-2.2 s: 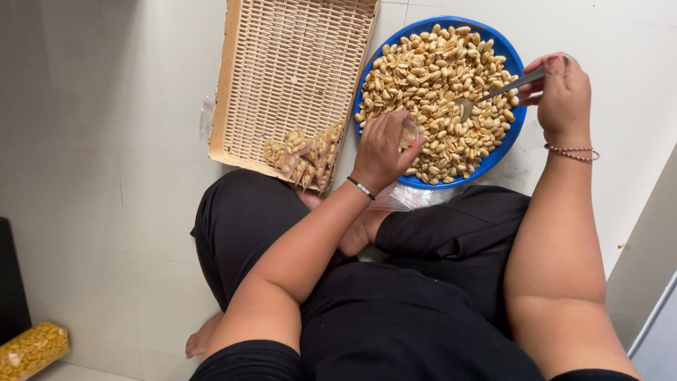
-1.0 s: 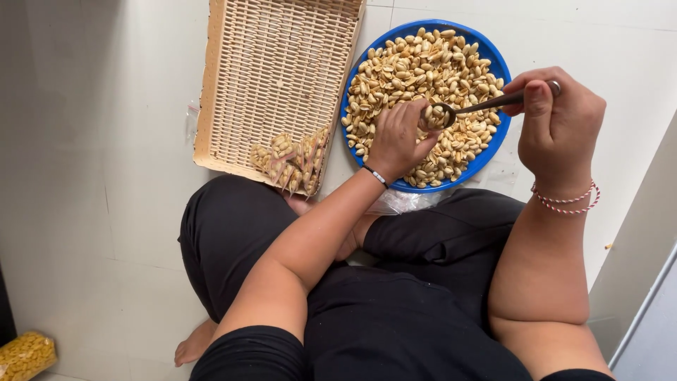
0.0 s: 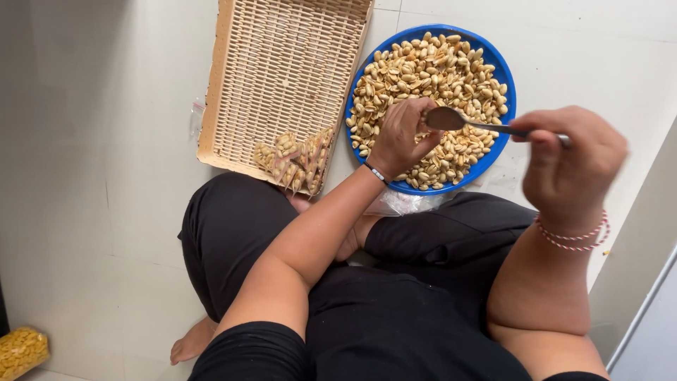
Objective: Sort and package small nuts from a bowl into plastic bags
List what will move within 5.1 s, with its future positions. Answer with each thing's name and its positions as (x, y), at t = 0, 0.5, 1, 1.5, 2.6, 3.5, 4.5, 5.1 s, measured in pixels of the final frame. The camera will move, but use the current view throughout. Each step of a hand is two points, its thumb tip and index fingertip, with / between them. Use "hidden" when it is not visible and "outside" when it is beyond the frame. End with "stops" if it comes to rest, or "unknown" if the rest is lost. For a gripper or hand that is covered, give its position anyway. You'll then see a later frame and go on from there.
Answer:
metal spoon: (492, 127) (471, 124) (455, 123) (505, 85) (503, 93) (503, 97) (460, 116) (477, 117)
small clear zip bag for peanuts: (426, 121) (422, 122) (416, 122) (407, 123) (421, 123) (416, 126) (410, 125) (407, 139)
left hand: (440, 130)/(434, 108) (436, 129)/(426, 106) (429, 126)/(419, 104) (422, 130)/(409, 98) (423, 133)/(420, 102) (420, 133)/(422, 106) (422, 128)/(420, 98) (429, 143)/(410, 102)
right hand: (543, 129)/(517, 123) (500, 139)/(490, 132) (475, 137)/(466, 129) (557, 63)/(535, 73) (575, 57)/(541, 73) (576, 56)/(546, 72) (500, 106)/(481, 109) (503, 113)/(516, 113)

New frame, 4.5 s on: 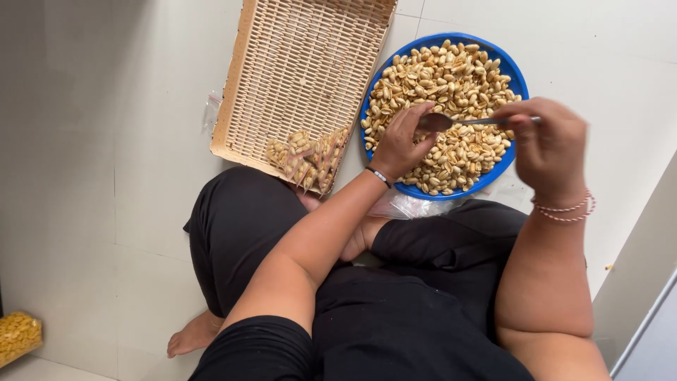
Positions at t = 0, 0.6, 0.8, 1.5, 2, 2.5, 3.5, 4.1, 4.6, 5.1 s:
small clear zip bag for peanuts: (422, 129) (420, 146) (408, 163) (395, 150) (413, 129) (412, 139) (409, 144) (410, 143) stops
left hand: (433, 133)/(434, 103) (443, 147)/(428, 105) (434, 164)/(413, 117) (417, 145)/(395, 113) (412, 133)/(409, 114) (407, 139)/(411, 131) (399, 129)/(402, 127) (408, 130)/(408, 127) stops
right hand: (517, 113)/(497, 116) (513, 122)/(525, 123) (503, 128)/(516, 121) (390, 171)/(398, 134) (416, 137)/(419, 115) (411, 144)/(413, 135) (424, 135)/(413, 137) (416, 139)/(416, 136) (415, 138)/(415, 136) (412, 134)/(414, 136)

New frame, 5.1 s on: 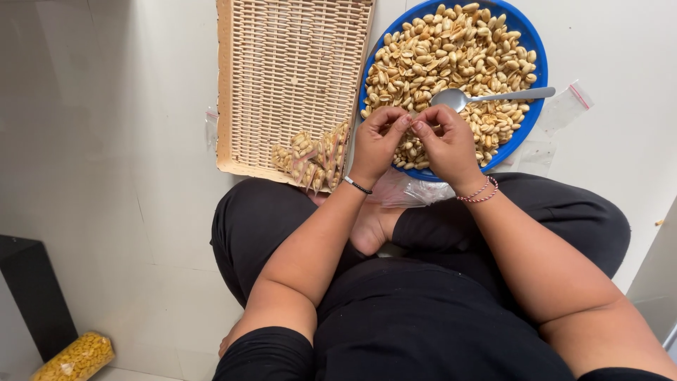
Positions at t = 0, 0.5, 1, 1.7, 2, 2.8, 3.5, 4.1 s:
small clear zip bag for peanuts: (411, 127) (416, 115) (407, 110) (417, 118) (412, 117) (306, 148) (300, 152) (300, 152)
left hand: (409, 116)/(410, 118) (413, 121)/(405, 103) (413, 119)/(405, 96) (414, 119)/(409, 108) (408, 117)/(398, 103) (305, 160)/(293, 150) (376, 161)/(372, 151) (376, 174)/(377, 171)
right hand: (415, 120)/(418, 121) (417, 119)/(425, 107) (414, 121)/(414, 112) (422, 121)/(426, 111) (430, 114)/(428, 93) (413, 146)/(407, 141) (391, 180)/(391, 169) (396, 169)/(390, 167)

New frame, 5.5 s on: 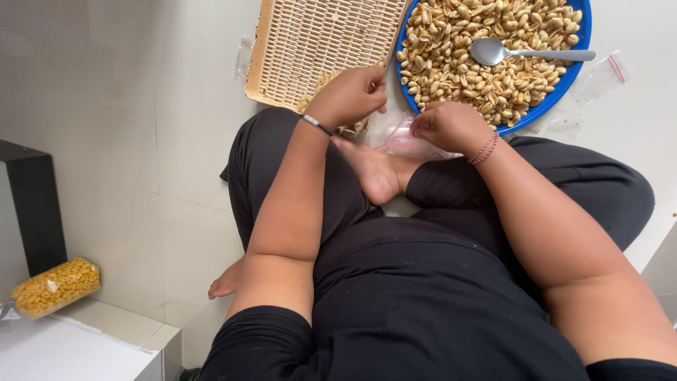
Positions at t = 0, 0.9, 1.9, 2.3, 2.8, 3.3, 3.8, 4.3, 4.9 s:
small clear zip bag for peanuts: (385, 114) (440, 75) (444, 66) (444, 73) (438, 70) (441, 80) stops
left hand: (377, 97)/(376, 99) (444, 68)/(437, 67) (440, 67)/(440, 68) (442, 70)/(434, 78) (432, 79)/(419, 79) (449, 91)/(453, 53) (451, 91)/(452, 49) (454, 96)/(453, 48) (458, 101)/(455, 67)
right hand: (417, 132)/(415, 132) (436, 80)/(442, 82) (439, 78)/(446, 70) (443, 83)/(450, 89) (452, 77)/(444, 81) (460, 73)/(446, 72) (445, 75)/(444, 79) (447, 69)/(444, 71) (451, 62)/(451, 77)

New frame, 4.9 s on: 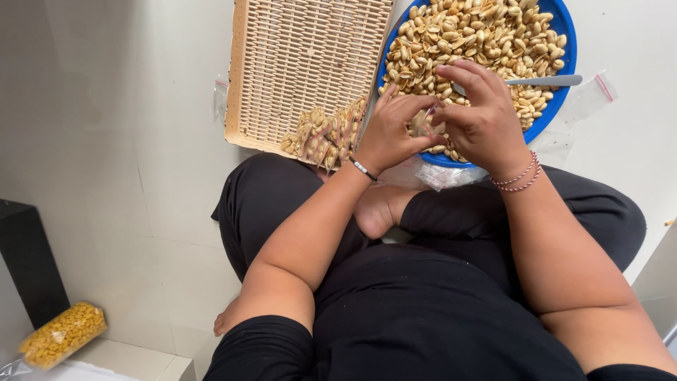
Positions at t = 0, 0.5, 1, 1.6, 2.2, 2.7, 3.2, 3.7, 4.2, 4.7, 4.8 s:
metal spoon: (518, 81) (518, 81) (514, 83) (529, 81) (541, 58) (423, 78) (484, 83) (401, 133) (447, 106) (406, 145) (409, 144)
small clear zip bag for peanuts: (427, 123) (422, 118) (406, 101) (400, 97) (373, 76) (359, 68) (362, 71) (358, 70) (362, 72) (356, 71) (354, 71)
left hand: (445, 140)/(439, 106) (433, 116)/(429, 97) (428, 113)/(412, 79) (423, 111)/(407, 79) (399, 90)/(375, 58) (388, 81)/(356, 45) (388, 84)/(362, 52) (385, 84)/(359, 52) (391, 86)/(358, 48) (386, 86)/(355, 48) (384, 86)/(352, 50)
right hand: (435, 110)/(436, 123) (423, 123)/(426, 121) (551, 88)/(560, 73) (572, 88)/(579, 85) (551, 73)/(547, 73) (417, 109)/(421, 99) (487, 88)/(492, 98) (403, 159)/(408, 150) (448, 116)/(456, 123) (410, 161)/(413, 163) (412, 153)/(418, 155)

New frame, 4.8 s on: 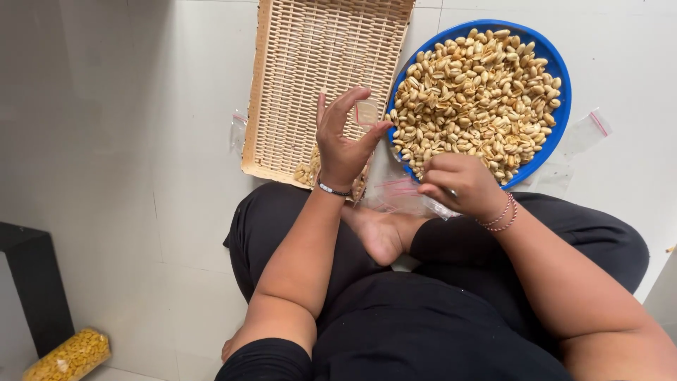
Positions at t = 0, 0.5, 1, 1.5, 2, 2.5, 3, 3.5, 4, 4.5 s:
metal spoon: (417, 176) (419, 155) (510, 120) (596, 85) (571, 90) (548, 99) (586, 97) (550, 109) (577, 118) (571, 135)
small clear zip bag for peanuts: (366, 112) (365, 113) (388, 121) (426, 149) (427, 149) (435, 147) (460, 127) (476, 126) (473, 118) (471, 122)
left hand: (393, 125)/(365, 94) (392, 126)/(364, 93) (406, 129)/(397, 107) (443, 162)/(437, 132) (442, 162)/(435, 130) (448, 159)/(443, 126) (475, 134)/(460, 112) (495, 138)/(474, 108) (492, 130)/(471, 104) (490, 131)/(475, 108)
right hand: (421, 186)/(426, 186) (427, 175)/(426, 176) (538, 108)/(526, 118) (675, 65)/(606, 83) (623, 57)/(582, 83) (589, 60)/(546, 93) (675, 48)/(595, 84) (578, 73)/(546, 102) (633, 107)/(585, 109) (623, 133)/(582, 128)

